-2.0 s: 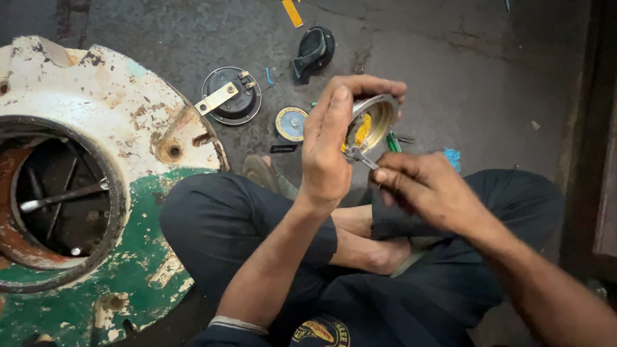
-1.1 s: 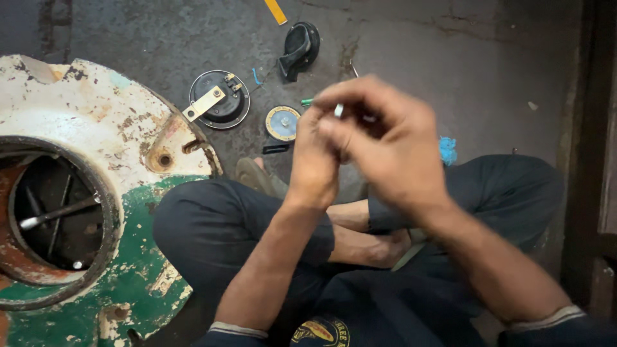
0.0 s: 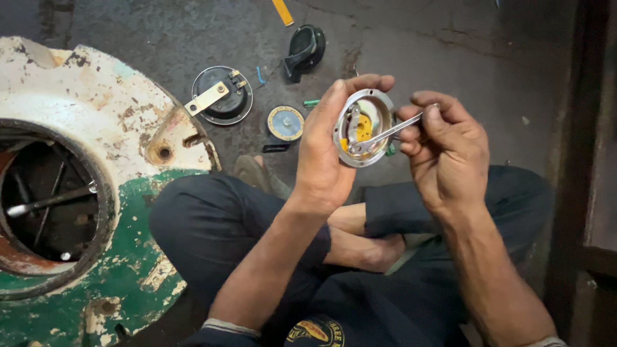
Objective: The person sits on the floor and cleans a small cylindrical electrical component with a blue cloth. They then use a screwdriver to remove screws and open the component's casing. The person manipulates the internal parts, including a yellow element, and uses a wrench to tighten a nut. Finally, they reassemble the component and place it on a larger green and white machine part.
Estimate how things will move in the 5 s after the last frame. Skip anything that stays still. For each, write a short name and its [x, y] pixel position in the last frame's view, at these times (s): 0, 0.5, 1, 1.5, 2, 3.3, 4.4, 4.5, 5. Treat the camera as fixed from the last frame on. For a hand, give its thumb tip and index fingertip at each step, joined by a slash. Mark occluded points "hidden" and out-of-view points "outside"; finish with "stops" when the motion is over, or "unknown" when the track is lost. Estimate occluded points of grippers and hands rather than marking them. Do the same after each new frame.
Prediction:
round metal horn casing: [364, 128] [375, 139] [363, 131] [367, 133] [366, 127] [372, 129] [366, 147] [361, 149] [355, 136]
small silver wrench: [390, 132] [381, 118] [350, 178] [393, 140] [318, 206] [391, 158] [362, 178] [359, 177] [378, 120]
left hand: [336, 84]/[375, 79] [355, 98]/[380, 89] [339, 85]/[371, 88] [336, 91]/[373, 95] [340, 90]/[375, 95] [360, 105]/[373, 103] [354, 126]/[364, 122] [349, 126]/[358, 122] [331, 127]/[344, 101]
right hand: [437, 106]/[421, 98] [400, 86]/[396, 61] [347, 247]/[332, 217] [415, 133]/[425, 92] [332, 203]/[308, 169] [363, 160]/[366, 157] [359, 165]/[369, 164] [357, 162]/[366, 163] [386, 115]/[386, 107]

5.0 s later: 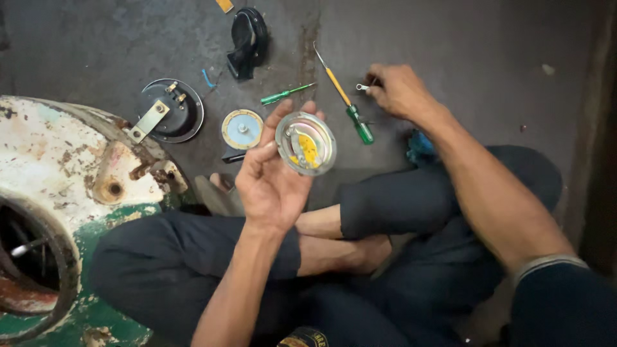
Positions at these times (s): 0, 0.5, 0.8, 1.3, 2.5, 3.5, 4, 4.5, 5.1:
round metal horn casing: [306, 144] [295, 140] [281, 140] [270, 147] [307, 149] [327, 134] [329, 135] stops
small silver wrench: [368, 89] [370, 76] stops
small green screwdriver: [286, 93] [286, 93] [286, 93] [286, 93] [362, 104] [364, 141] [364, 146] [364, 155] [354, 149]
left hand: [271, 141]/[287, 102] [278, 134]/[284, 136] [299, 155]/[272, 124] [292, 140]/[275, 126] [316, 157]/[305, 135] [343, 139]/[336, 132] [342, 141]/[332, 137] stops
right hand: [367, 89]/[367, 78] [318, 126]/[303, 111] [310, 137]/[306, 114] [303, 97]/[293, 99] [382, 103]/[380, 86] [362, 144]/[367, 135] [365, 150]/[369, 142] [361, 147]/[358, 163] [358, 152]/[368, 156]

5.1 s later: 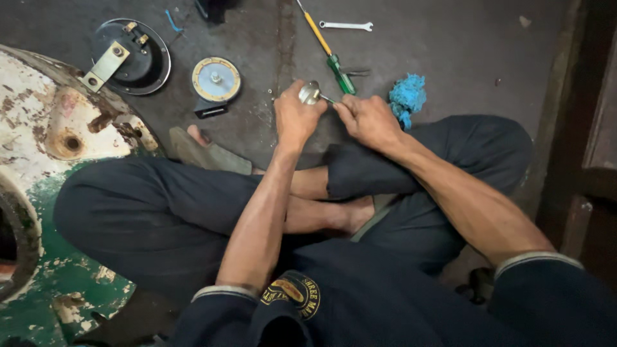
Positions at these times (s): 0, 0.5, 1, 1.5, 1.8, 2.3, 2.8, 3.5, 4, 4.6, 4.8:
small green screwdriver: [333, 103] [333, 104] [343, 106] [334, 101] [339, 104] [341, 106] [334, 100] [335, 103] [336, 103] [333, 71] [269, 59]
left hand: [322, 100]/[311, 93] [322, 101]/[310, 91] [321, 99]/[311, 87] [324, 98]/[310, 92] [324, 99]/[312, 90] [324, 100]/[313, 88] [326, 99]/[313, 93] [328, 101]/[315, 92] [328, 102]/[314, 92] [318, 101]/[300, 91] [320, 101]/[300, 86]
right hand: [337, 107]/[348, 112] [337, 110]/[352, 111] [341, 100]/[339, 119] [340, 111]/[351, 110] [335, 107]/[344, 110] [341, 102]/[345, 119] [335, 105]/[346, 103] [338, 106]/[347, 120] [339, 111]/[354, 110] [334, 77]/[343, 82] [333, 57]/[337, 60]

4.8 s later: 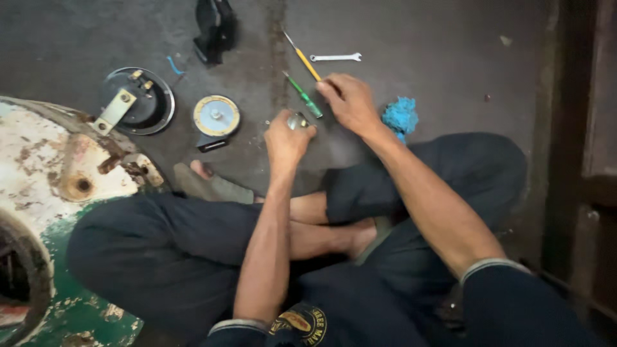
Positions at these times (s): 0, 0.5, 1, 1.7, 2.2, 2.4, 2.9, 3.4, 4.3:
yellow-shafted screwdriver with green handle: [314, 73] [316, 84] [353, 152] [360, 161] [364, 160] [361, 163] [363, 157] stops
left hand: [313, 126]/[294, 112] [319, 126]/[294, 117] [319, 134]/[294, 117] [312, 134]/[299, 124] [312, 134]/[300, 127] [312, 135]/[299, 127] stops
right hand: [322, 85]/[327, 87] [326, 97]/[335, 89] [358, 171]/[367, 153] [370, 176]/[374, 157] [376, 162]/[364, 173] [368, 166]/[361, 176] [366, 166]/[366, 160] [359, 167]/[357, 140] [372, 156]/[361, 171]

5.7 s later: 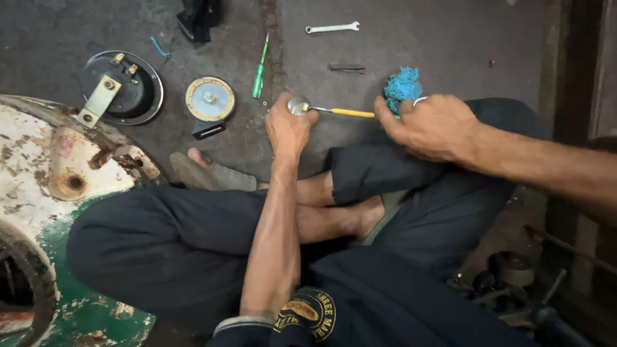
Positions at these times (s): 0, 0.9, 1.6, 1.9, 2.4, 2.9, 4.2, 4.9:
yellow-shafted screwdriver with green handle: [368, 115] [346, 106] [344, 104] [358, 100] [363, 95] [370, 109] [361, 100] [357, 102]
left hand: [312, 111]/[298, 106] [308, 107]/[293, 103] [309, 104]/[294, 102] [317, 105]/[298, 108] [329, 115]/[301, 101] [322, 111]/[298, 98] [318, 108]/[295, 98] [318, 107]/[296, 99]
right hand: [405, 132]/[382, 102] [399, 131]/[356, 101] [366, 126]/[352, 98] [374, 98]/[376, 88] [388, 97]/[392, 84] [395, 102]/[400, 99] [378, 113]/[379, 83] [377, 124]/[370, 105]

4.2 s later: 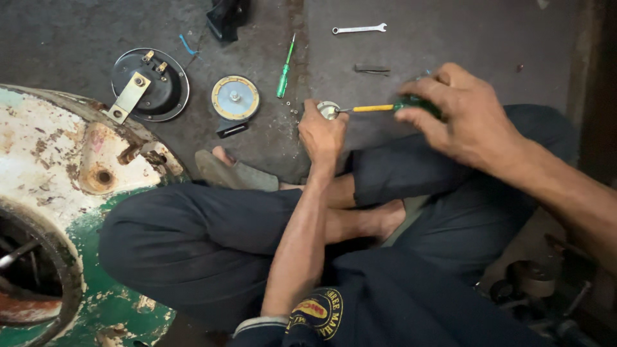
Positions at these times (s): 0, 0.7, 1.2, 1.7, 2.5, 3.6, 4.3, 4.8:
round metal horn casing: [329, 111] [327, 110] [328, 111] [329, 110] [334, 118] [322, 104] [327, 93] [314, 101]
yellow-shafted screwdriver with green handle: [389, 107] [386, 110] [386, 107] [381, 101] [416, 15] [401, 21] [386, 36] [386, 36]
left hand: [341, 112]/[319, 102] [341, 112]/[319, 103] [342, 113]/[319, 104] [342, 113]/[319, 102] [350, 134]/[333, 100] [290, 95]/[311, 80] [291, 85]/[311, 71] [281, 89]/[305, 76]
right hand: [404, 120]/[407, 90] [404, 132]/[398, 113] [410, 114]/[412, 86] [411, 136]/[403, 122] [463, 17]/[461, 29] [431, 17]/[433, 17] [372, 70]/[369, 55] [332, 136]/[335, 79]

